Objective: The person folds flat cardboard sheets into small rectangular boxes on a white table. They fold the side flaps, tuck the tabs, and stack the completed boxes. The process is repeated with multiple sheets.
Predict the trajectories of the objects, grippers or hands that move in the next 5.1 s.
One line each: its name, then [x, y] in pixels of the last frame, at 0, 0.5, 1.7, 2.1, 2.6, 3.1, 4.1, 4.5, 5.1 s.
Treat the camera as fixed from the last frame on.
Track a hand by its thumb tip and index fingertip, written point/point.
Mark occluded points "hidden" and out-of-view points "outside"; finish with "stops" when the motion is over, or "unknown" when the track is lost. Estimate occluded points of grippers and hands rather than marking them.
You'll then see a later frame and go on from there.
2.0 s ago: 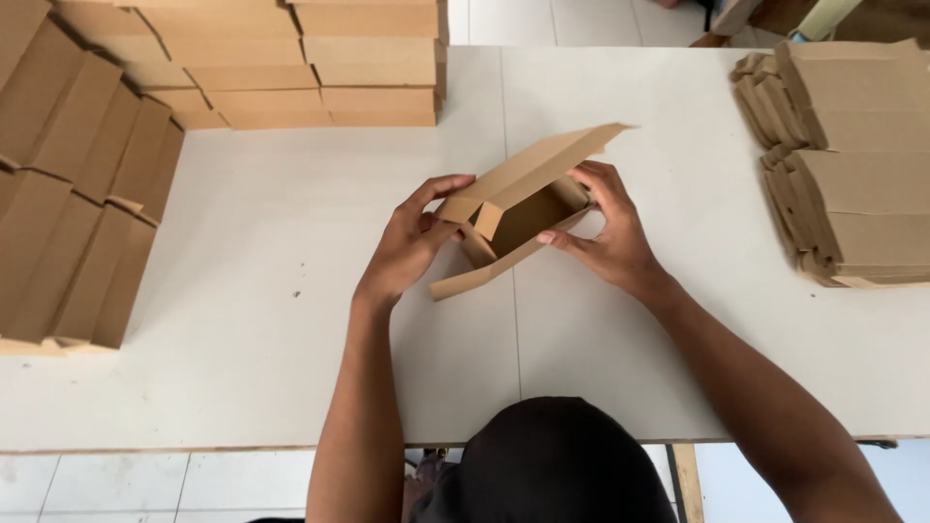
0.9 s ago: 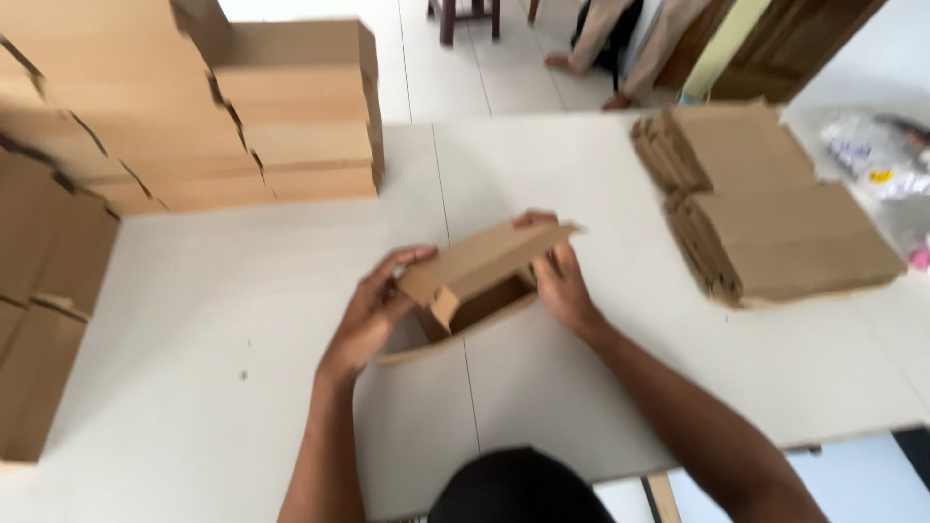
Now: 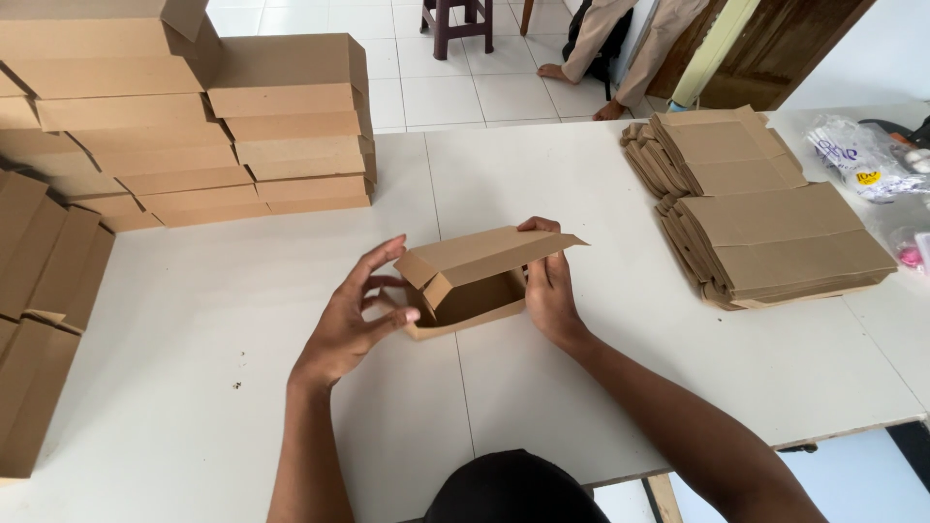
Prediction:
small brown cardboard box: [474, 282] [462, 271] [444, 286] [447, 288] [445, 287] [446, 289] [445, 283] [445, 290] [437, 285]
left hand: [427, 323]/[403, 241] [412, 277]/[396, 245] [386, 275]/[396, 231] [393, 287]/[397, 240] [394, 290]/[397, 241] [397, 285]/[394, 239] [401, 282]/[375, 252] [388, 279]/[382, 244] [364, 276]/[363, 225]
right hand: [539, 237]/[524, 231] [526, 248]/[518, 238] [509, 255]/[501, 229] [508, 248]/[490, 236] [509, 246]/[497, 227] [505, 248]/[504, 231] [513, 249]/[503, 228] [524, 255]/[485, 240] [497, 271]/[488, 255]

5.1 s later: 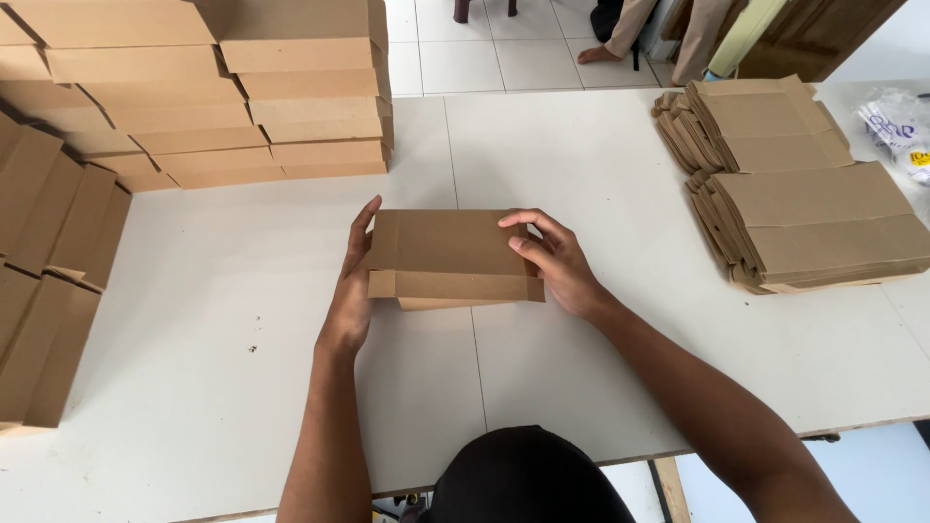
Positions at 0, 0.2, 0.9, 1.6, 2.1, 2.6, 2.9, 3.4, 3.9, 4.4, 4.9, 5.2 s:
small brown cardboard box: [456, 259] [457, 259] [461, 254] [461, 248] [451, 236] [445, 226] [443, 224] [442, 222] [442, 223] [441, 222] [451, 218] [457, 219]
left hand: [383, 246]/[382, 194] [359, 226]/[387, 200] [439, 295]/[393, 199] [447, 306]/[411, 208] [421, 261]/[380, 202] [404, 241]/[372, 202] [434, 255]/[394, 196] [477, 294]/[425, 205] [463, 290]/[428, 210] [464, 290]/[421, 205] [393, 233]/[387, 205] [392, 238]/[395, 215]
right hand: [518, 246]/[508, 230] [517, 246]/[507, 230] [520, 245]/[510, 227] [519, 241]/[510, 226] [517, 244]/[511, 220] [499, 260]/[496, 227] [487, 265]/[491, 222] [487, 274]/[481, 236] [491, 272]/[481, 235] [484, 278]/[481, 231] [527, 251]/[501, 214] [509, 247]/[495, 206]

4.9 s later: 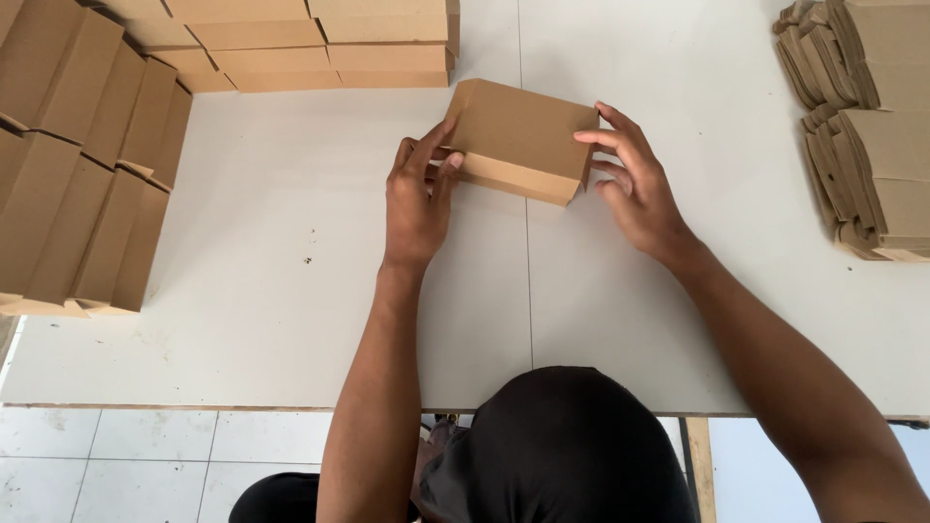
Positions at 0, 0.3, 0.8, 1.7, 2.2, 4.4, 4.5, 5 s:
small brown cardboard box: [520, 139] [526, 141] [540, 173] [534, 175] [529, 171] hidden hidden hidden
flat die-cut cardboard sheet: [897, 174] [897, 174] [897, 174] [897, 174] [897, 174] hidden hidden outside
left hand: [454, 153]/[450, 120] [453, 159]/[457, 133] [489, 219]/[476, 179] [494, 228]/[510, 188] [513, 212]/[525, 175] [414, 141]/[450, 125] [423, 145]/[452, 127] [447, 153]/[468, 139]
right hand: [601, 185]/[578, 138] [582, 178]/[573, 129] [595, 229]/[578, 156] [583, 226]/[567, 169] [578, 224]/[565, 163] outside outside [873, 211]/[898, 180]

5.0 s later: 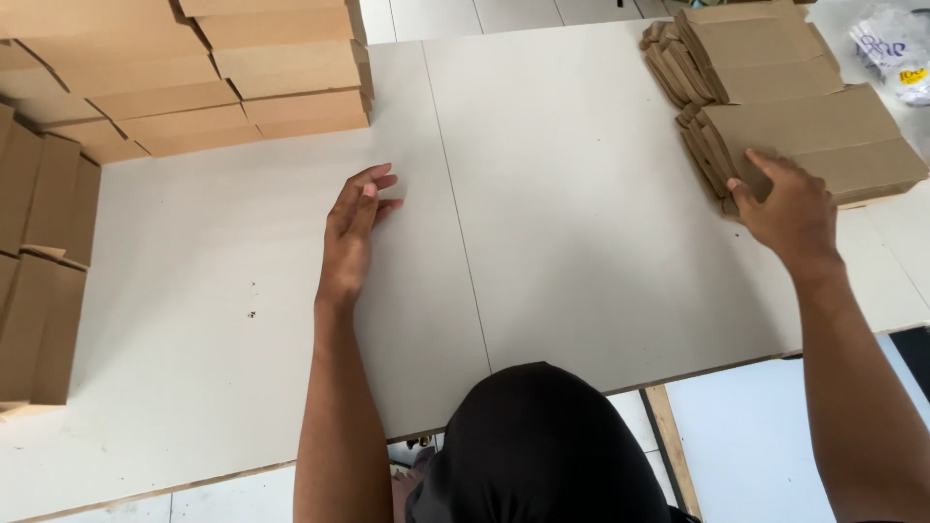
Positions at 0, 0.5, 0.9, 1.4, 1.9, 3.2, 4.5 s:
flat die-cut cardboard sheet: [817, 148] [642, 190] [495, 255] [461, 221] [471, 217] [486, 220] [538, 219]
left hand: [371, 186]/[390, 171] [377, 192]/[389, 169] [378, 192]/[386, 171] [343, 214]/[349, 212] [364, 210]/[364, 215] [423, 215]/[402, 233] [538, 326]/[536, 275]
right hand: [739, 182]/[752, 155] [643, 209]/[630, 185] [527, 250]/[518, 213] [535, 209]/[545, 169] [565, 205]/[556, 159] [495, 244]/[489, 223] [520, 232]/[508, 224]

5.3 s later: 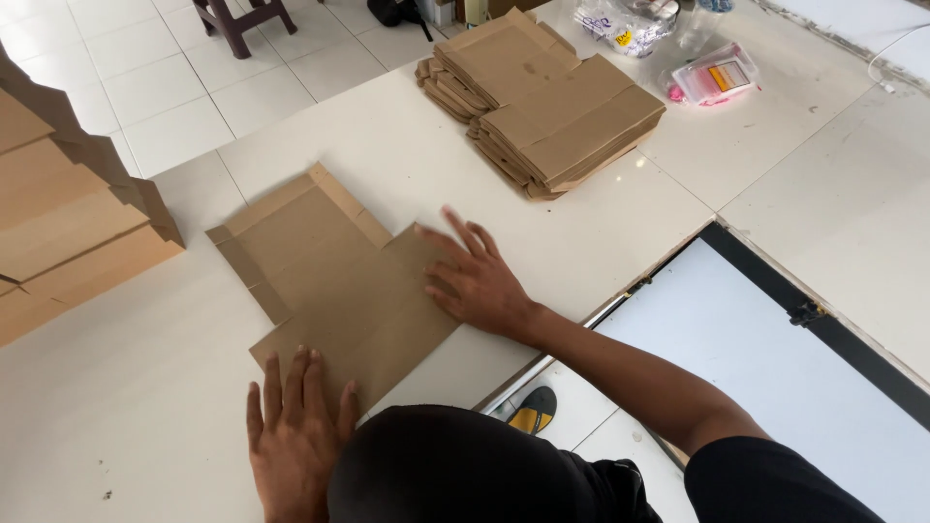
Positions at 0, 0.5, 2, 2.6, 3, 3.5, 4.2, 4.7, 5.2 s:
flat die-cut cardboard sheet: [337, 291] [338, 288] [315, 289] [306, 288] [308, 287] [285, 292] [340, 301] [313, 305] [314, 307]
left hand: [350, 383]/[315, 355] [359, 408]/[339, 373] [332, 378]/[327, 346] [316, 372]/[305, 365] [326, 373]/[318, 347] [278, 387]/[292, 352] [250, 321]/[236, 325] [287, 318]/[261, 302] [300, 319]/[274, 289]
right hand: [425, 289]/[429, 280] [415, 347]/[404, 325] [394, 317]/[374, 297] [399, 334]/[379, 311] [379, 370]/[357, 350] [392, 299]/[380, 290] [381, 254]/[391, 240] [355, 271]/[353, 249] [322, 306]/[300, 280]

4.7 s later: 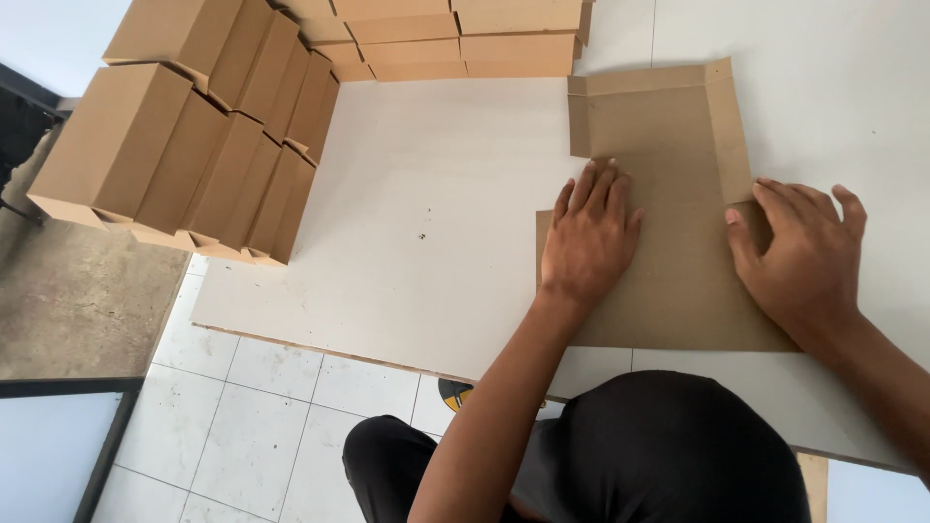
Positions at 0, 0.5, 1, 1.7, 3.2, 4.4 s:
flat die-cut cardboard sheet: [666, 218] [669, 223] [674, 227] [674, 246] [678, 242] [675, 249]
left hand: [634, 213]/[626, 182] [644, 223]/[645, 178] [661, 236]/[667, 196] [628, 186]/[618, 116] [670, 116]/[696, 83] [664, 146]/[659, 108]
right hand: [738, 215]/[757, 190] [684, 229]/[681, 188] [694, 224]/[698, 197] [725, 159]/[748, 124] [707, 109]/[703, 113] [725, 121]/[727, 116]

